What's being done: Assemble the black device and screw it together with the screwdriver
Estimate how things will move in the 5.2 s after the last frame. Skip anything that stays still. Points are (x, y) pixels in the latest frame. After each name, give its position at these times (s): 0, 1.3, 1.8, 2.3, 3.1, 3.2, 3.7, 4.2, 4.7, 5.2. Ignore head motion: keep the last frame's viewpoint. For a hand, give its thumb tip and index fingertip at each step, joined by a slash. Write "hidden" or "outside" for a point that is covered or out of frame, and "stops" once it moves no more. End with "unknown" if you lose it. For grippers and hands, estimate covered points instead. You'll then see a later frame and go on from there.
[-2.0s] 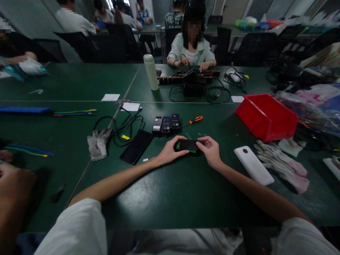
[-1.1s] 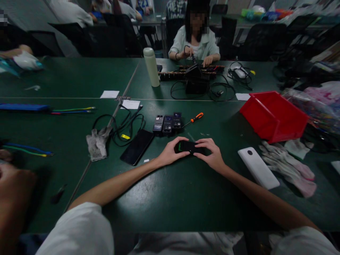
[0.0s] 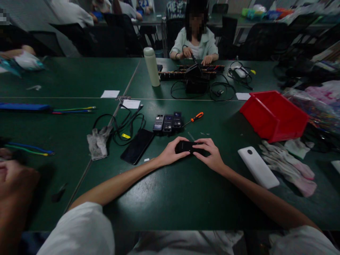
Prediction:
black device: (189, 147) (191, 148) (191, 148) (186, 156) (181, 144) (180, 144) (176, 141) (176, 142) (177, 145) (178, 145)
orange and black screwdriver: (196, 118) (196, 118) (196, 118) (196, 118) (197, 121) (200, 124) (209, 137) (207, 144) (205, 146) (205, 147)
left hand: (190, 154)/(189, 142) (190, 153)/(189, 143) (189, 154)/(189, 142) (182, 150)/(193, 146) (181, 145)/(180, 132) (181, 146)/(180, 132) (182, 145)/(177, 128) (183, 146)/(177, 133) (183, 145)/(183, 136) (184, 146)/(185, 136)
right hand: (195, 153)/(193, 146) (195, 153)/(194, 143) (194, 154)/(195, 143) (191, 161)/(189, 147) (201, 126)/(196, 118) (202, 126)/(198, 119) (210, 139)/(206, 135) (207, 147)/(205, 141) (206, 150)/(204, 145) (206, 151)/(205, 146)

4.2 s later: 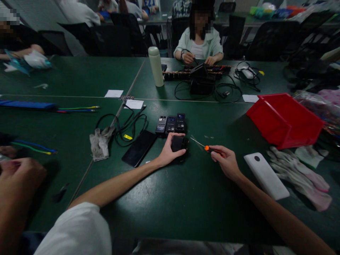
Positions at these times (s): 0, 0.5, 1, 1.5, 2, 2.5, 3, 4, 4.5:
left hand: (186, 151)/(180, 137) (187, 150)/(187, 140) (187, 150)/(188, 140) stops
right hand: (212, 153)/(209, 146) (210, 156)/(208, 150) (211, 156)/(209, 151) (211, 156)/(209, 151) (211, 155)/(211, 150) (212, 154)/(213, 149) (213, 154)/(212, 149) (213, 153)/(210, 151) (215, 153)/(218, 145)

